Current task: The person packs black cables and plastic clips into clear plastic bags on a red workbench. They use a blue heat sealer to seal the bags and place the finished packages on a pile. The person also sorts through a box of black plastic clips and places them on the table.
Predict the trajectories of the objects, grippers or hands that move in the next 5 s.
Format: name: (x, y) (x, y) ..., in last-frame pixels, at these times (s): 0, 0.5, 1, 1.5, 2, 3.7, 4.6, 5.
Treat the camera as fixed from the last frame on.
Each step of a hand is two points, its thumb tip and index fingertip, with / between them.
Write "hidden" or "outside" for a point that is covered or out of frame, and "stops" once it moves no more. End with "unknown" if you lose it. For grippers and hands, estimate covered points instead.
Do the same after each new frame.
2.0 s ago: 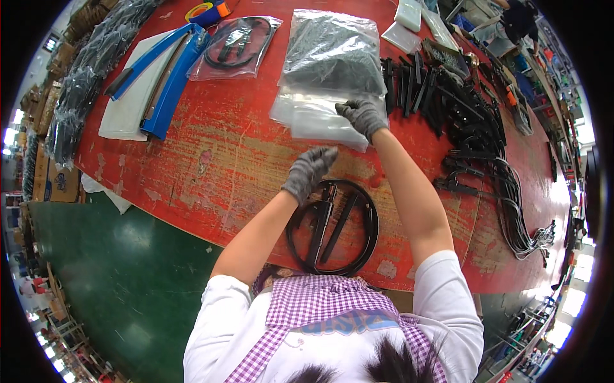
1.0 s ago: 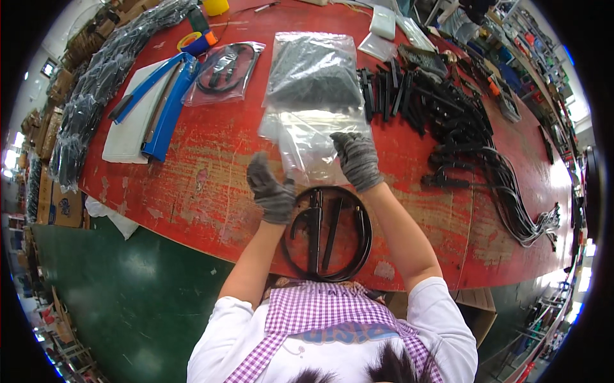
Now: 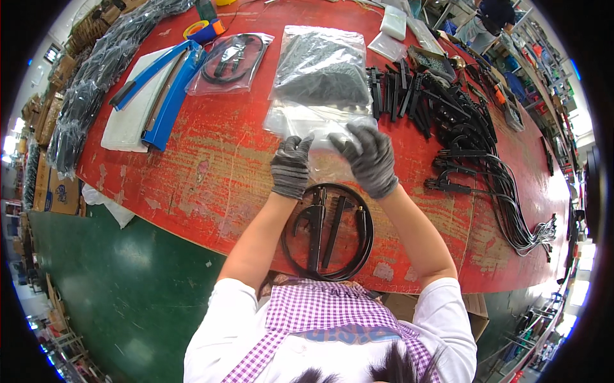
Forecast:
black cable with electrode holder: (327, 233) (327, 233) (327, 233) (294, 241) (245, 52) (253, 40) stops
black wire brush hammer: (334, 230) (334, 230) (334, 230) (302, 245) (248, 50) hidden hidden hidden
clear plastic bag: (324, 144) (333, 148) (324, 220) (311, 243) (248, 54) (249, 43) stops
black cable with electrode holder: hidden hidden hidden hidden hidden (430, 227) (314, 255) (278, 152)
left hand: (300, 152)/(309, 136) (296, 160)/(301, 144) (273, 258)/(278, 240) (202, 259)/(208, 248) (171, 62)/(173, 61) (419, 213)/(422, 203) (290, 197)/(292, 198) (157, 126)/(165, 143)
right hand: (347, 150)/(337, 135) (374, 175)/(377, 171) (349, 284)/(340, 268) (413, 242)/(400, 230) (312, 48)/(307, 43) (356, 244)/(352, 237) (340, 265)/(351, 250) (429, 204)/(435, 206)

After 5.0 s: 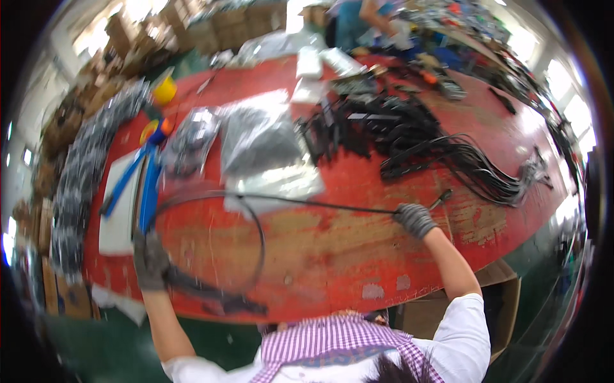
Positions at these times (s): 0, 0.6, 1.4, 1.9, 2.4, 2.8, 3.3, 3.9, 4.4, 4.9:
black cable with electrode holder: (235, 225) (271, 223) (311, 261) (311, 268) (306, 270) (310, 267) (307, 272) (308, 278) stops
black wire brush hammer: hidden hidden hidden hidden (339, 122) (354, 124) (312, 265) (307, 278) stops
left hand: (141, 227)/(151, 238) (247, 167)/(260, 190) (287, 249)/(266, 230) (298, 264)/(283, 242) (295, 268)/(280, 251) (299, 265)/(284, 250) (296, 271)/(280, 251) (297, 278)/(281, 258) (290, 262)/(284, 253) (278, 250)/(277, 245)
right hand: (392, 216)/(399, 215) (309, 181)/(317, 181) (323, 242)/(323, 221) (326, 246)/(322, 229) (338, 135)/(348, 128) (355, 140)/(363, 137) (329, 281)/(337, 281) (317, 241)/(325, 249) (282, 206)/(284, 199) (280, 204)/(283, 202)

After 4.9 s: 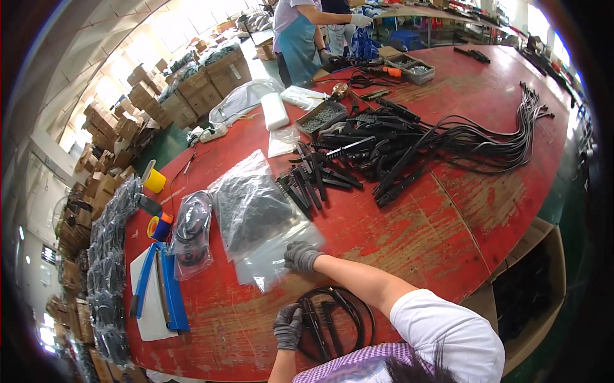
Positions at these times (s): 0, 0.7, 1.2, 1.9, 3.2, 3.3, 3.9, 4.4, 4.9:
black cable with electrode holder: (333, 326) (328, 328) (328, 328) (328, 328) (328, 328) (328, 328) (328, 328) (227, 333) (204, 300)
black wire brush hammer: (332, 327) (332, 327) (332, 327) (332, 327) (332, 327) (332, 327) (332, 327) (238, 329) (209, 299)
clear plastic bag: (283, 254) (276, 258) (284, 261) (271, 256) (296, 249) (298, 252) (312, 327) (223, 327) (207, 305)
left hand: (296, 310)/(295, 305) (272, 276)/(273, 273) (277, 286)/(277, 287) (296, 266)/(288, 263) (279, 284)/(270, 279) (282, 285)/(275, 282) (307, 378)/(302, 368) (167, 348)/(160, 341) (194, 363)/(191, 357)
right hand: (286, 266)/(289, 261) (278, 278)/(280, 266) (291, 258)/(294, 257) (266, 242)/(266, 237) (340, 264)/(331, 253) (344, 267)/(335, 256) (374, 351)/(356, 347) (225, 301)/(208, 299) (347, 249)/(346, 245)

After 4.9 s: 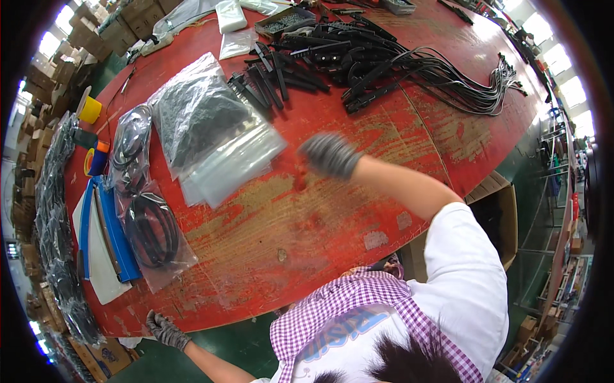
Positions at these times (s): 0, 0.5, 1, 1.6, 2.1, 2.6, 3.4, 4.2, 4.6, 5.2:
black cable with electrode holder: hidden (416, 104) (404, 173) (241, 184) (269, 250) (199, 223) (295, 232) (298, 241) stops
black wire brush hammer: hidden hidden hidden hidden (274, 80) (274, 80) (274, 80) (274, 80) (287, 64) (300, 243)
left hand: (156, 316)/(151, 309) (217, 215)/(219, 209) (373, 185)/(377, 176) (133, 263)/(132, 245) (230, 203)/(250, 224) (144, 246)/(167, 262) (338, 270)/(322, 264) (289, 244)/(261, 227) (290, 244)/(266, 230) (287, 249)/(264, 232)
right hand: (314, 155)/(313, 150) (382, 119)/(377, 113) (321, 255)/(316, 249) (412, 138)/(419, 136) (278, 239)/(278, 221) (353, 209)/(356, 204) (322, 182)/(319, 168) (305, 196)/(298, 181) (293, 82)/(298, 80) (330, 261)/(323, 258)

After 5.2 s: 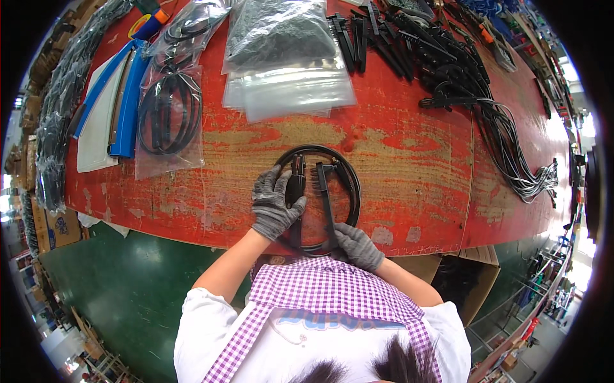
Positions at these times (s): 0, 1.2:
black wire brush hammer: (325, 201) (312, 210)
clear plastic bag: (299, 94) (288, 100)
left hand: (300, 200)/(288, 173) (286, 112)/(290, 118)
right hand: (336, 234)/(329, 228) (298, 93)/(308, 92)

